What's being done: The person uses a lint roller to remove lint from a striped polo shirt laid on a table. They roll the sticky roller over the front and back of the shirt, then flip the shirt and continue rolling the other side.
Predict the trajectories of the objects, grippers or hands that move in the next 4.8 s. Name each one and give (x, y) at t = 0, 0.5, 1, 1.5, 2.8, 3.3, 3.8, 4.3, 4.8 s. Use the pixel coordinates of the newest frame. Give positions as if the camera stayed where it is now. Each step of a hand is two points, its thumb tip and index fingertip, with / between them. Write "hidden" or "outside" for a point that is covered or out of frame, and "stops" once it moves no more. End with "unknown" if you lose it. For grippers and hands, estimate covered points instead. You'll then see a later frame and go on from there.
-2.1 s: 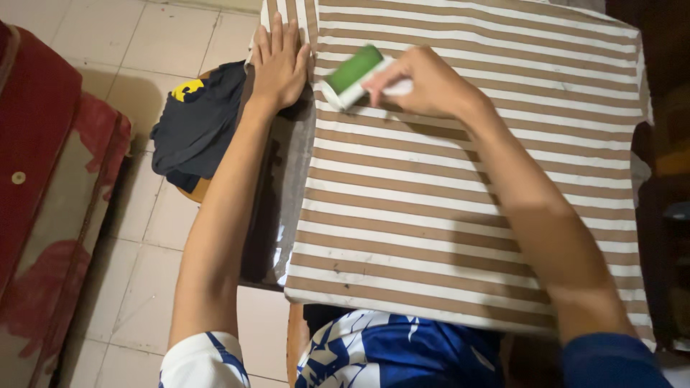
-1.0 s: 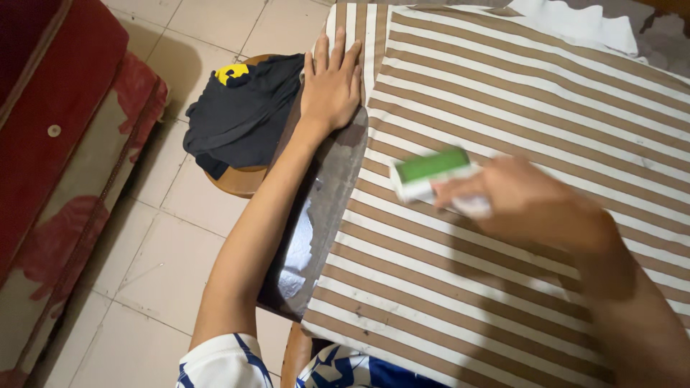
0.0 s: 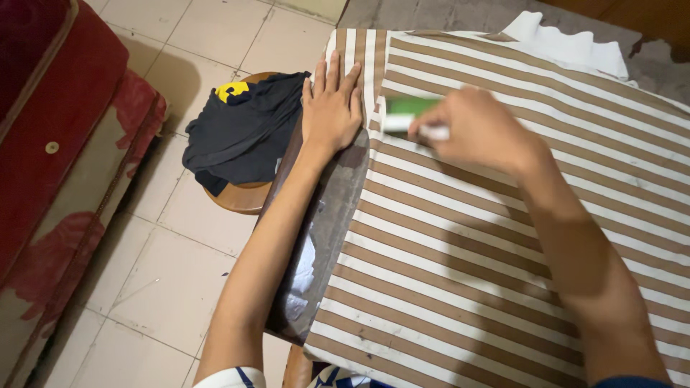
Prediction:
green and white lint roller: (415, 115) (417, 103) (415, 142) (426, 45) (423, 157) (428, 27) (432, 226) (451, 108) (473, 69)
left hand: (357, 92)/(357, 64) (358, 94)/(357, 64) (361, 94)/(358, 66) (363, 94)/(360, 66) (364, 92)/(358, 62) (366, 89)/(359, 61) (395, 66)/(373, 56) (368, 32)/(392, 20) (410, 41)/(416, 25)
right hand: (439, 141)/(411, 135) (442, 122)/(421, 119) (442, 173)/(417, 166) (436, 72)/(415, 56) (452, 172)/(423, 175) (444, 57)/(421, 45) (464, 244)/(431, 243) (476, 133)/(444, 124) (477, 105)/(457, 97)

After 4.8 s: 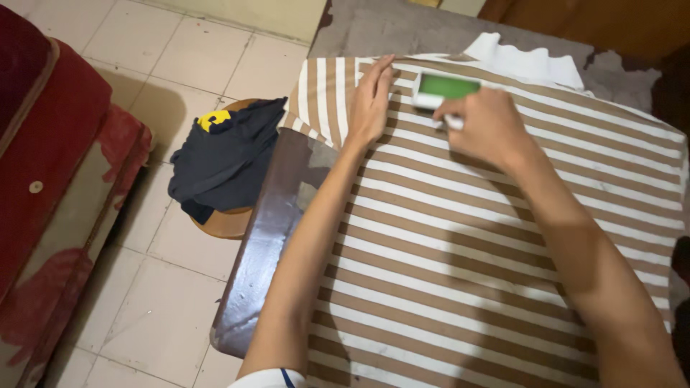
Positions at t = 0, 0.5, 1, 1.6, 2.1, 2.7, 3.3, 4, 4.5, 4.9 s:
green and white lint roller: (447, 94) (443, 270) (490, 74) (495, 250) (503, 227) (552, 171) (544, 313) (593, 163) (586, 376) (623, 154)
left hand: (387, 72)/(392, 57) (406, 95)/(410, 72) (416, 101)/(408, 69) (417, 98)/(403, 67) (474, 123)/(476, 97) (483, 124)/(493, 98) (520, 129)/(523, 95) (528, 135)/(527, 97) (547, 141)/(552, 111) (553, 142)/(553, 124)
right hand: (454, 126)/(435, 120) (460, 314)/(444, 289) (506, 96)/(484, 88) (500, 284)/(495, 283) (516, 267)/(496, 249) (560, 210)/(546, 204) (565, 368)/(542, 339) (604, 203)/(589, 192) outside (636, 187)/(620, 177)

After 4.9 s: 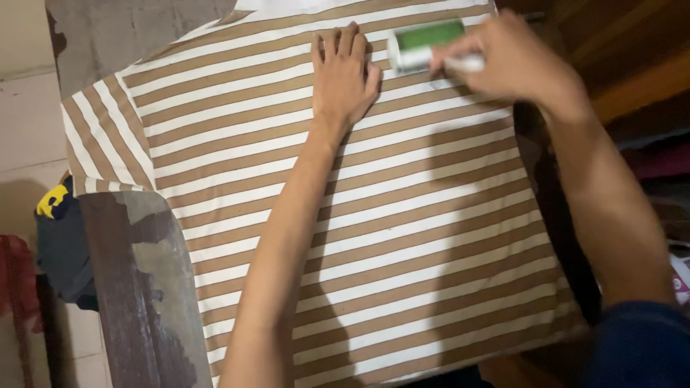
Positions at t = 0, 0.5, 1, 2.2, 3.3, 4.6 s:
green and white lint roller: (430, 47) (465, 123) (500, 229) (505, 194) (519, 184) (555, 200)
brown and white striped polo shirt: (350, 181) (350, 181) (350, 181) (350, 181) (350, 181) (330, 195)
left hand: (372, 65)/(364, 48) (376, 66)/(373, 55) (389, 78)/(374, 47) (421, 206)/(413, 163) (450, 95)/(440, 67) (410, 53)/(394, 61)
right hand: (456, 73)/(440, 70) (492, 151)/(473, 150) (546, 265)/(517, 246) (525, 224)/(506, 212) (526, 231)/(517, 211) (572, 212)/(577, 205)

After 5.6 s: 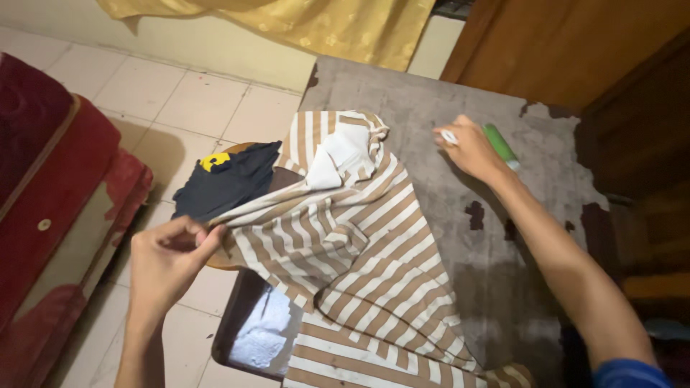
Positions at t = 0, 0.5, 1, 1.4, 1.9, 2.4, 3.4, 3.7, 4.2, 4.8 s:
green and white lint roller: (492, 144) (434, 111) (662, 264) (632, 217) (606, 178) (537, 153) (447, 215) stops
brown and white striped polo shirt: (364, 259) (362, 246) (418, 277) (481, 218) (420, 241) (397, 243) (414, 246) (419, 242) (428, 252) (429, 284)
left hand: (219, 230)/(207, 247) (206, 248)/(190, 263) (271, 245)/(252, 245) (291, 65)/(270, 65) (322, 103)/(326, 102) (238, 112)/(228, 95) (294, 300)/(272, 288) (288, 322)/(281, 306) (271, 319)/(255, 298) outside
right hand: (438, 141)/(435, 132) (384, 134)/(386, 128) (618, 230)/(612, 223) (649, 158)/(644, 153) (571, 132)/(575, 127) (481, 161)/(474, 158) (467, 374)/(508, 379) (486, 362)/(479, 362) outside/(580, 373) outside

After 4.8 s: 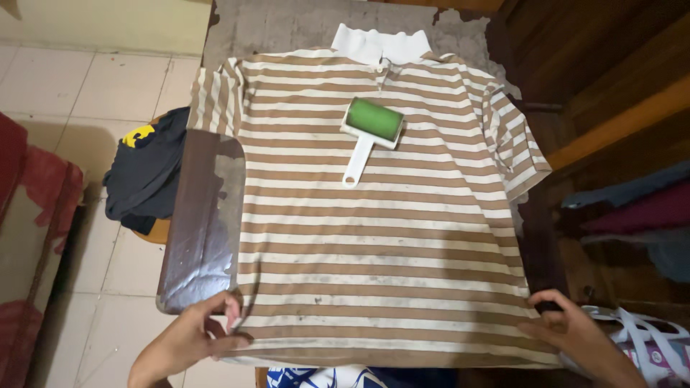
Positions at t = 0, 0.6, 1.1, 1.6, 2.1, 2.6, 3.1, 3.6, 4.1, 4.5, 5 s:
brown and white striped polo shirt: (377, 199) (371, 186) (373, 186) (372, 184) (368, 182) (379, 179) (379, 175) (378, 174) (379, 183) (378, 167) (372, 163)
left hand: (248, 338)/(236, 319) (194, 103)/(162, 88) (192, 85)/(182, 84) (219, 72)/(208, 59) (256, 58)/(248, 47) (355, 51)/(347, 31) (366, 46)/(366, 42) (364, 23)/(360, 16) (333, 47)/(324, 28) (332, 19)/outside (254, 20)/(247, 3)
right hand: (526, 320)/(530, 304) (519, 143)/(549, 135) (553, 107)/(557, 108) (474, 80)/(482, 68) (468, 68)/(475, 58) (406, 54)/(411, 36) (390, 46)/(387, 43) (391, 30)/(395, 15) (417, 57)/(422, 51) (416, 29)/(421, 24) (488, 44)/(508, 30)

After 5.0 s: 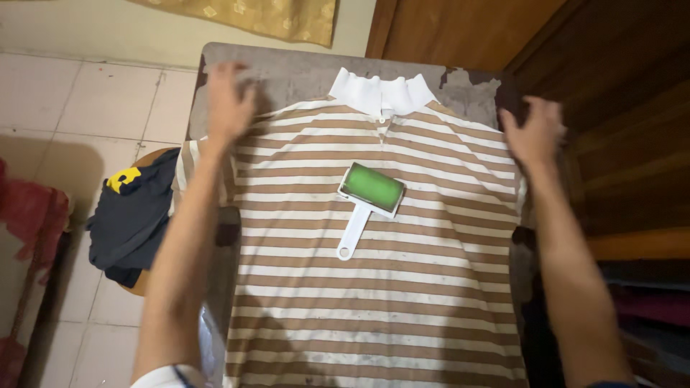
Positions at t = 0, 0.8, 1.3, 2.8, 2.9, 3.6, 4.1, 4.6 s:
brown and white striped polo shirt: (375, 237) (382, 245) (385, 247) (386, 239) (384, 238) (378, 245) stops
left hand: (252, 87)/(243, 70) (184, 135)/(180, 147) (301, 137)/(294, 113) (234, 385)/(219, 358) (234, 387)/(218, 365) (325, 266)/(328, 247) (349, 235)/(346, 217) (330, 203)/(329, 193)
right hand: (505, 114)/(528, 99) (533, 135)/(530, 146) (492, 144)/(515, 122) outside outside (412, 292)/(403, 267) (373, 229)/(355, 213) (363, 237)/(354, 223)

